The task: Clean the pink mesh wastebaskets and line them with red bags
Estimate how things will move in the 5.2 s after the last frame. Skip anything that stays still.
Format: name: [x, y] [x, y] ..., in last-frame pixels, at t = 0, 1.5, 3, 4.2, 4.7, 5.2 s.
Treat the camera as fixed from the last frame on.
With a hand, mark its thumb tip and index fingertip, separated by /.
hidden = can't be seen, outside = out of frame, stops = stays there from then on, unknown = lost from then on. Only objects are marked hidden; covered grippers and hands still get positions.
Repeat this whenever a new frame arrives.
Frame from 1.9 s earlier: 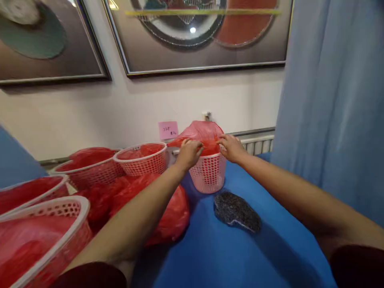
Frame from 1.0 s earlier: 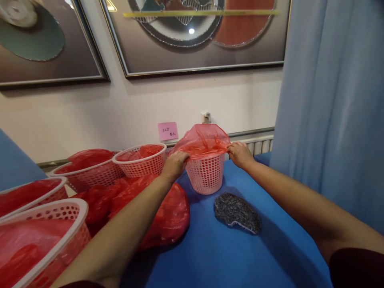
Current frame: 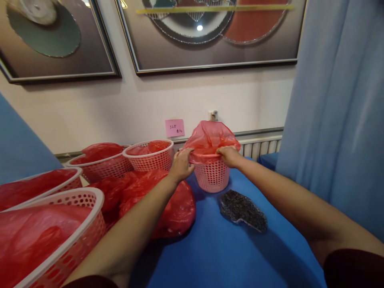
red plastic liner bag: [212, 141] [215, 148] [211, 151] [210, 153] stops
left hand: [192, 164]/[196, 151] [199, 157]/[197, 161] [184, 158]/[186, 159] [196, 157]/[192, 165] [185, 162]/[187, 164] [192, 175]/[188, 174]
right hand: [222, 157]/[216, 158] [224, 164]/[220, 155] [226, 162]/[218, 160] [222, 164]/[214, 157] [216, 167]/[212, 164] [227, 165]/[221, 154]

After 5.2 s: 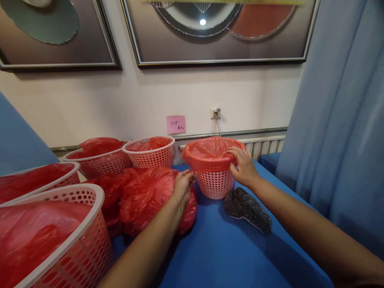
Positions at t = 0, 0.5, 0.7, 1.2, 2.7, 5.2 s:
left hand: [195, 173]/[190, 171] [193, 161]/[189, 162] [196, 170]/[191, 171] [188, 167]/[183, 157] [196, 172]/[198, 159] [204, 145]/[202, 142]
right hand: [232, 163]/[226, 152] [228, 165]/[224, 161] [235, 161]/[231, 157] [237, 162]/[234, 159] [237, 164]/[232, 156] [214, 165]/[222, 168]

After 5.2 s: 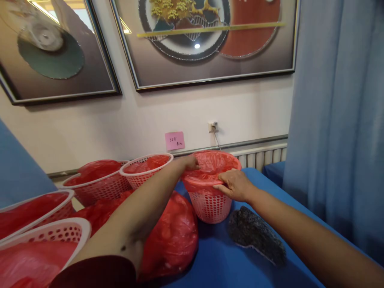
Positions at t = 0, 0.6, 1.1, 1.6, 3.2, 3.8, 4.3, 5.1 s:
left hand: [204, 162]/[203, 159] [199, 173]/[197, 186] [195, 180]/[195, 176] [197, 200]/[185, 185] [185, 176]/[185, 168] [203, 211]/[205, 198] [208, 196]/[213, 186] [221, 261]/[231, 260]
right hand: [215, 185]/[224, 187] [226, 158]/[221, 154] [227, 161]/[225, 159] [236, 179]/[236, 167] [219, 184]/[212, 173] [230, 200]/[226, 187] [231, 177]/[234, 174] [218, 182]/[213, 173]

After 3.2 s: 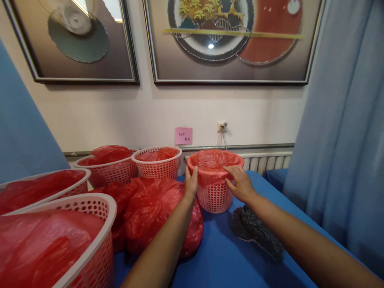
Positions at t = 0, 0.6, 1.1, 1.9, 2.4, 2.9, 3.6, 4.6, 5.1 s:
pink mesh wastebasket: [215, 187] [217, 185] [216, 183] [215, 184] [252, 175] [258, 167] [253, 165] [260, 168] [260, 168]
red plastic liner bag: [214, 163] [215, 164] [214, 162] [214, 163] [252, 156] [259, 151] [254, 150] [260, 154] [260, 154]
pink mesh wastebasket: [66, 246] [66, 246] [66, 246] [66, 246] [66, 246] [66, 246] [66, 246] [66, 246] outside
left hand: [195, 167]/[194, 161] [210, 201]/[213, 190] [217, 188]/[223, 180] [225, 247]/[236, 246] [226, 254]/[234, 255] [223, 251]/[229, 253] [224, 255]/[230, 255] [196, 226]/[200, 208] [230, 245]/[228, 243]
right hand: [227, 178]/[222, 168] [236, 195]/[233, 182] [238, 175]/[241, 172] [226, 177]/[222, 169] [268, 162]/[266, 162] [269, 156]/[267, 155] [262, 162]/[262, 152] [148, 266]/[137, 232] outside

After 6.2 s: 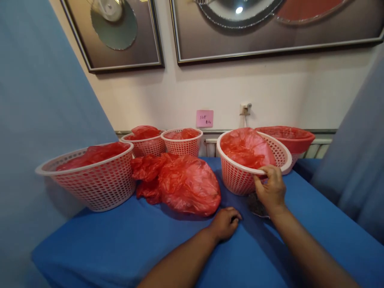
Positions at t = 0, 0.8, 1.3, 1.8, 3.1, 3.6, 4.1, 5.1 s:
pink mesh wastebasket: [251, 162] [236, 160] [230, 163] [227, 161] [235, 158] [235, 159] [235, 158] [241, 171]
full red trash bag: [246, 154] [234, 156] [230, 158] [231, 159] [239, 157] [237, 156] [244, 155] [229, 126]
left hand: [236, 223]/[244, 223] [224, 205]/[231, 208] [225, 179]/[231, 172] [223, 162]/[227, 159] [241, 155]/[243, 135] [228, 171]/[225, 167] [242, 172]/[239, 135] [206, 102]/[201, 104]
right hand: [256, 172]/[258, 170] [242, 191]/[241, 180] [239, 194]/[237, 185] [241, 191]/[237, 183] [245, 187]/[251, 173] [245, 188]/[256, 173] [246, 188]/[251, 173] [245, 189]/[241, 181]

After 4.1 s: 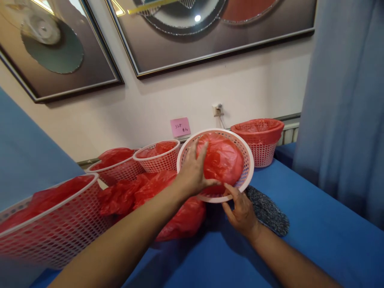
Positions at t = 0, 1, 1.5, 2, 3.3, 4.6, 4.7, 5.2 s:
pink mesh wastebasket: [215, 166] [224, 178] [221, 166] [223, 165] [226, 162] [219, 164] [218, 165] [199, 183]
full red trash bag: [218, 163] [192, 139] [66, 244] [96, 260] [88, 255] stops
left hand: [218, 184]/[208, 145] [158, 119]/[154, 122] [44, 222]/[28, 222] [88, 250]/[92, 222] [175, 203]/[157, 189] [190, 222]/[200, 217] [190, 219]/[199, 213] [215, 179]/[210, 172]
right hand: [226, 200]/[225, 184] [227, 199]/[222, 192] [230, 201]/[226, 193] [230, 200]/[227, 190] [226, 198]/[229, 192] [222, 202]/[221, 192] [221, 203]/[219, 193] [207, 241]/[197, 232]

